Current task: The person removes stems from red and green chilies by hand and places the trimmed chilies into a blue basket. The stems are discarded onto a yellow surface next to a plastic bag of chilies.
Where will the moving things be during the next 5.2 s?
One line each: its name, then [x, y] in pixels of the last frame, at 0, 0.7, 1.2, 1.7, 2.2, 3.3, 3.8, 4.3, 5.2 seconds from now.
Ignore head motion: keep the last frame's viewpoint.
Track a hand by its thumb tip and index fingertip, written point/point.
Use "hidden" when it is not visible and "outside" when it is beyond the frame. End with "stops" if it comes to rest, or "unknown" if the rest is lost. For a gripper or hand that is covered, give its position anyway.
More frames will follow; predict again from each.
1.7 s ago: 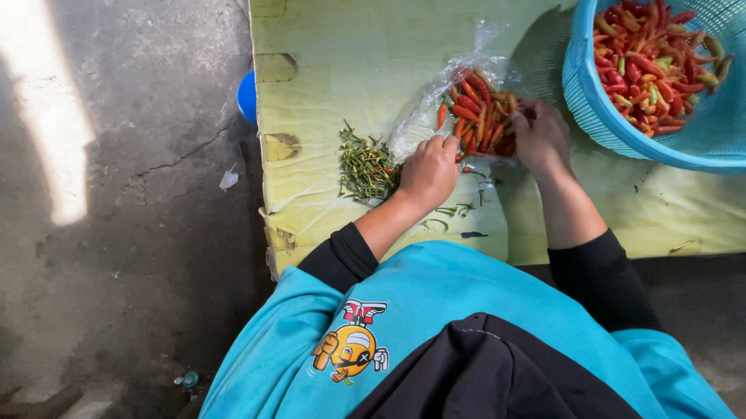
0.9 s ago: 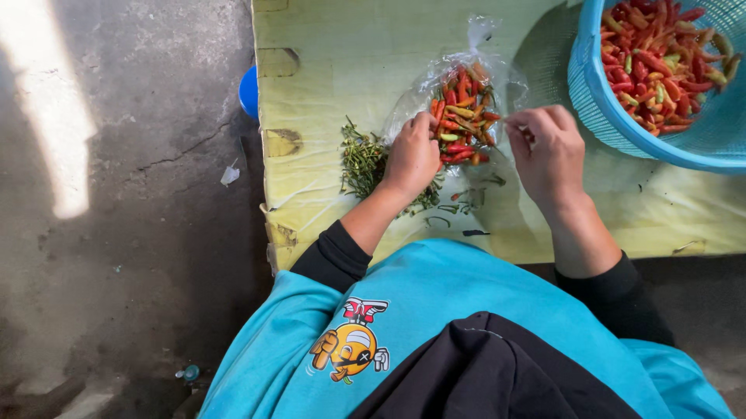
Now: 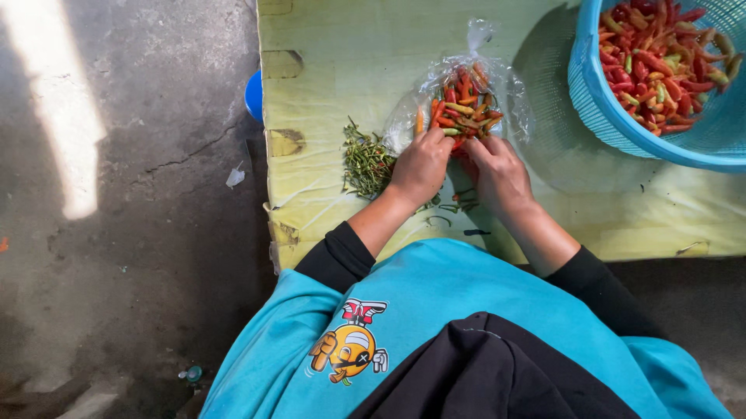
handful of red and orange chilies: [466, 149] [485, 138] [479, 143] [474, 147] [478, 150] [473, 152] [472, 153] [483, 151] hidden
left hand: [444, 151]/[451, 146] [460, 155]/[461, 136] [468, 163]/[465, 155] [464, 159]/[468, 160] [463, 151]/[459, 152] [462, 166]/[459, 173] [460, 157]/[461, 170] [458, 155]/[463, 155] [422, 134]/[424, 129]
right hand: [469, 162]/[465, 145] [482, 146]/[487, 137] [480, 151]/[479, 138] [485, 144]/[486, 135] [477, 157]/[482, 147] [482, 152]/[483, 144] [467, 155]/[470, 149] [472, 150]/[471, 146] [547, 91]/[545, 78]

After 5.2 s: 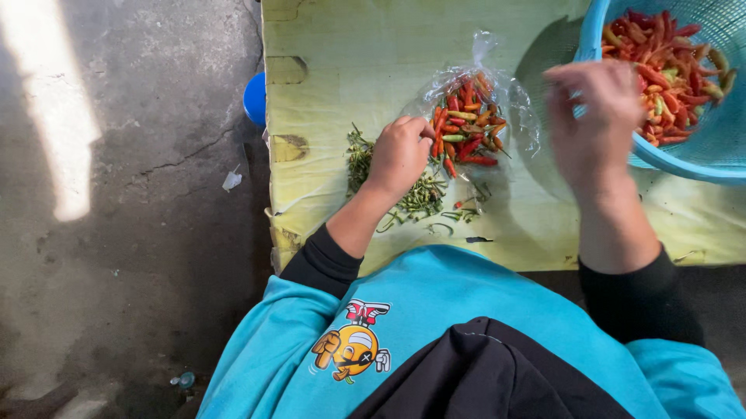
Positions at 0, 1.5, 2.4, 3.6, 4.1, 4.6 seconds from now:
few orange-red chilies: hidden [475, 149] [477, 145] [666, 96] hidden hidden
left hand: [428, 141]/[430, 136] [446, 152]/[442, 142] [462, 161]/[462, 155] [442, 162]/[440, 153] [453, 163]/[451, 158] [467, 160]/[466, 155]
right hand: [552, 102]/[550, 89] [475, 156]/[477, 153] [480, 148]/[482, 144] [617, 103]/[623, 87] [476, 173]/[482, 158] [489, 165]/[489, 149]

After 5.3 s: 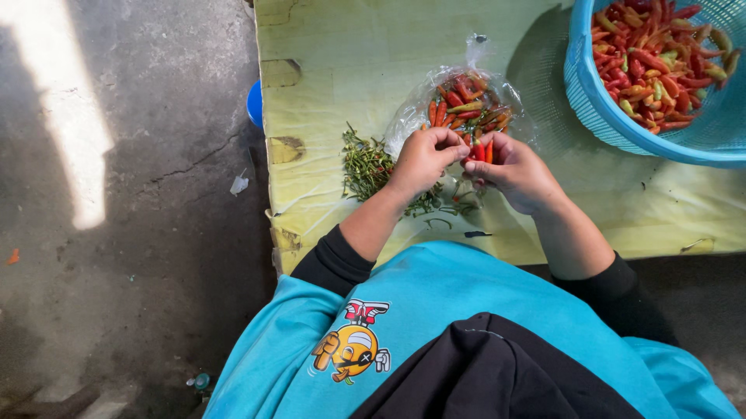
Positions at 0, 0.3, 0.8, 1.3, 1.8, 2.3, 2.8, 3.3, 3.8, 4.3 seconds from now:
few red chilies: [483, 152] [486, 154] [635, 53] [627, 60] stops
few small orange chilies: hidden hidden [458, 142] [458, 150] [470, 152] [466, 160] [467, 144] [472, 144] [477, 148] [496, 152]
left hand: [466, 149]/[464, 149] [459, 145]/[455, 152] [443, 156]/[436, 145] [437, 155]/[438, 149] [444, 153]/[447, 149] [440, 166]/[442, 164] [460, 157]/[454, 154] [466, 156]/[472, 154] [466, 166]/[461, 164] [459, 165]/[459, 162]
right hand: [473, 165]/[475, 152] [472, 167]/[476, 157] [603, 70]/[625, 44] [462, 154]/[461, 142] [476, 161]/[478, 147] [468, 169]/[469, 160] [480, 154]/[479, 149] [487, 150]/[488, 148] [480, 152]/[477, 147] [514, 137]/[504, 144]

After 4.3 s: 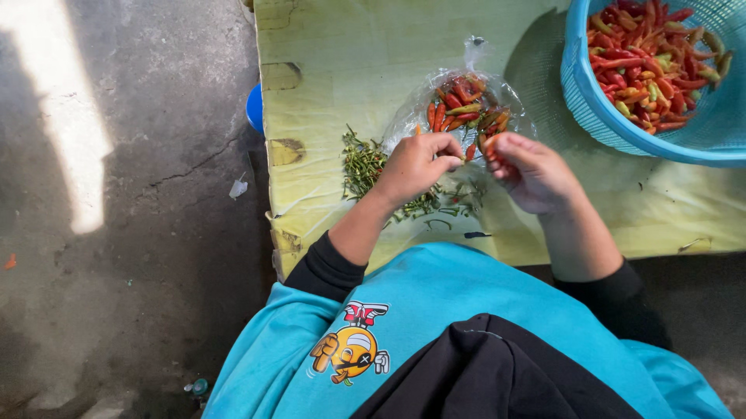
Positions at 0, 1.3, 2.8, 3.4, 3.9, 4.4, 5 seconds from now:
few yellow-orange chilies: [495, 120] [490, 132] [470, 144] [475, 136] [462, 156] [652, 66] [652, 66]
left hand: [455, 164]/[456, 161] [472, 139]/[472, 123] [463, 153]/[454, 157] [465, 151]/[469, 152] [454, 151]/[457, 160] [429, 162]/[424, 152] [450, 166]/[456, 157]
right hand: [509, 136]/[500, 143] [501, 150]/[496, 122] [478, 146]/[474, 140] [493, 132]/[483, 138] [464, 159]/[465, 147] [532, 136]/[532, 129] [478, 178]/[478, 167]

